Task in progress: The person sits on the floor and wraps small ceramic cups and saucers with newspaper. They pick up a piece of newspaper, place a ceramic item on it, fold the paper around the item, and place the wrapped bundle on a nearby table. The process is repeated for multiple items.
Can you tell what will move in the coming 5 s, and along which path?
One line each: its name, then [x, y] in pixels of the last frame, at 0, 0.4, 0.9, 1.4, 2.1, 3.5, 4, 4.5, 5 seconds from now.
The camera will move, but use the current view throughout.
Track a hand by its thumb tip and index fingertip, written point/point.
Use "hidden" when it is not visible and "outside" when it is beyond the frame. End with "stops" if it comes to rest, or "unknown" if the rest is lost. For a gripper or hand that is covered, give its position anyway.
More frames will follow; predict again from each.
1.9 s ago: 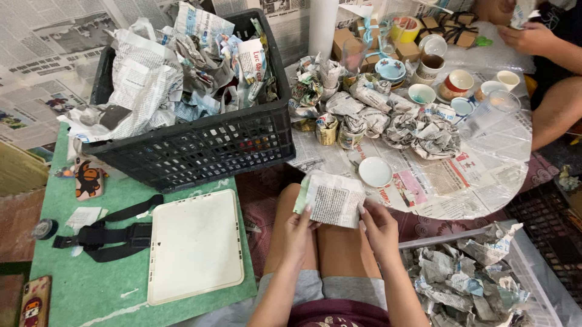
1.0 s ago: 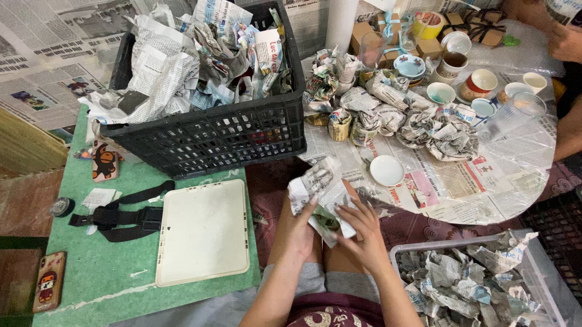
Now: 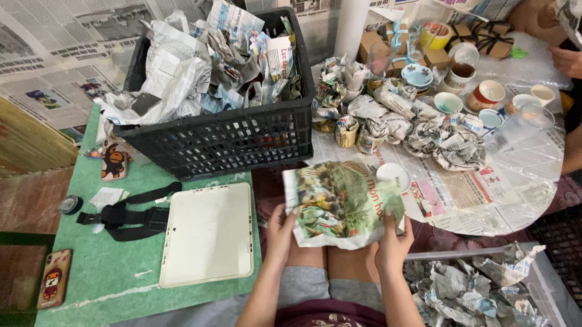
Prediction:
newspaper sheet with green photo: [340, 204] [326, 214] [316, 217] [317, 210] [335, 208] [343, 215] [339, 218] [325, 216] [330, 209]
small white saucer: [393, 176] [393, 176] [393, 176] [393, 179] [381, 183] hidden hidden hidden hidden
left hand: [294, 214]/[294, 208] [281, 217]/[259, 206] [335, 214]/[315, 197] [355, 222]/[339, 192] [366, 236]/[349, 198] [319, 226]/[315, 220] [331, 236]/[330, 216] [294, 225]/[301, 207] [323, 221]/[321, 215]
right hand: [389, 215]/[392, 209] [374, 215]/[380, 213] [364, 220]/[380, 210] [402, 197]/[395, 195] [395, 202]/[384, 198] [343, 210]/[349, 217] [360, 226]/[359, 218] [346, 237]/[329, 222] [339, 239]/[337, 223]

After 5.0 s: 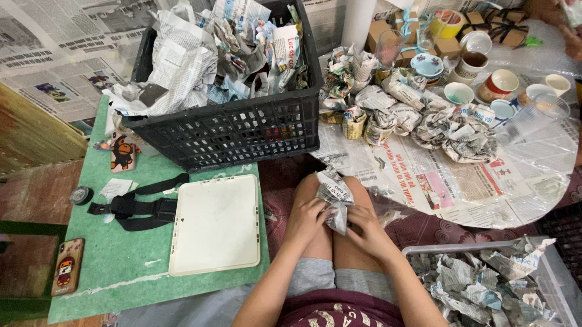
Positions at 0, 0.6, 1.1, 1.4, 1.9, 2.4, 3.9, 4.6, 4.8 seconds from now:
left hand: [329, 212]/[327, 206] [327, 202]/[320, 182] [327, 203]/[319, 188] [323, 204]/[323, 193] [318, 208]/[321, 196] [326, 206]/[328, 191] [293, 192]/[292, 176] [313, 187]/[325, 187] [313, 184]/[323, 186]
right hand: [344, 230]/[343, 213] [340, 213]/[340, 206] [337, 208]/[349, 197] [338, 208]/[352, 169] [341, 203]/[334, 196] [338, 205]/[343, 185] [354, 212]/[353, 195] [355, 209]/[349, 198] [356, 211]/[358, 193]

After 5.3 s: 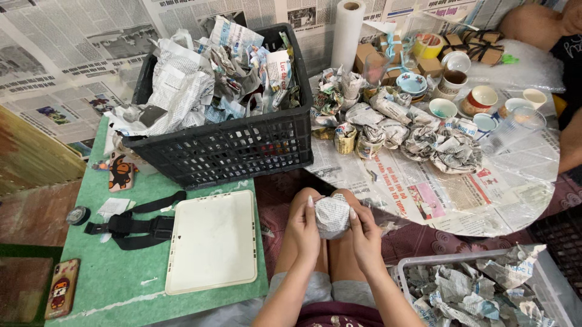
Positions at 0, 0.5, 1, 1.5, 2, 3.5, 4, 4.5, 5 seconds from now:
newspaper sheet with green photo: [332, 216] [336, 221] [355, 220] [369, 204] [362, 191] [392, 179] [459, 131] [459, 138] [455, 140]
left hand: [310, 201]/[323, 199] [318, 205]/[316, 205] [347, 208]/[343, 208] [358, 193]/[358, 198] [357, 177]/[366, 177] [395, 168]/[396, 161] [419, 175]/[419, 171] [427, 163]/[426, 149] [411, 161]/[418, 144]
right hand: [351, 214]/[346, 207] [351, 218]/[350, 206] [375, 212]/[365, 213] [385, 201]/[382, 200] [354, 208]/[364, 194] [399, 180]/[398, 183] [475, 140]/[477, 125] [444, 145]/[449, 136] [455, 109]/[463, 99]

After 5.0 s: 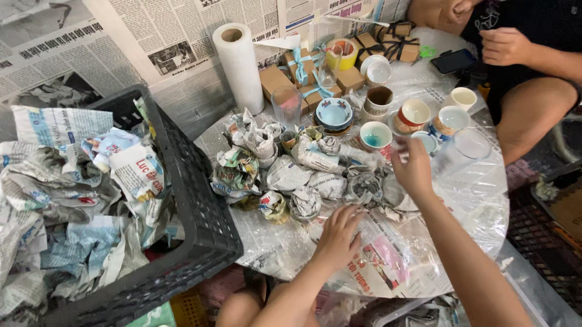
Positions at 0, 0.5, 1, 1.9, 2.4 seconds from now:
ceramic cup with brown interior: [378, 100] [376, 99] [391, 99] [353, 238] [351, 232]
left hand: [359, 236]/[361, 211] [363, 233]/[366, 215] [367, 236]/[360, 208] [346, 273]/[334, 243] [347, 290]/[343, 282]
right hand: [392, 153]/[398, 139] [374, 112]/[381, 106] [393, 126]/[398, 121] [357, 275]/[373, 252] [424, 312]/outside

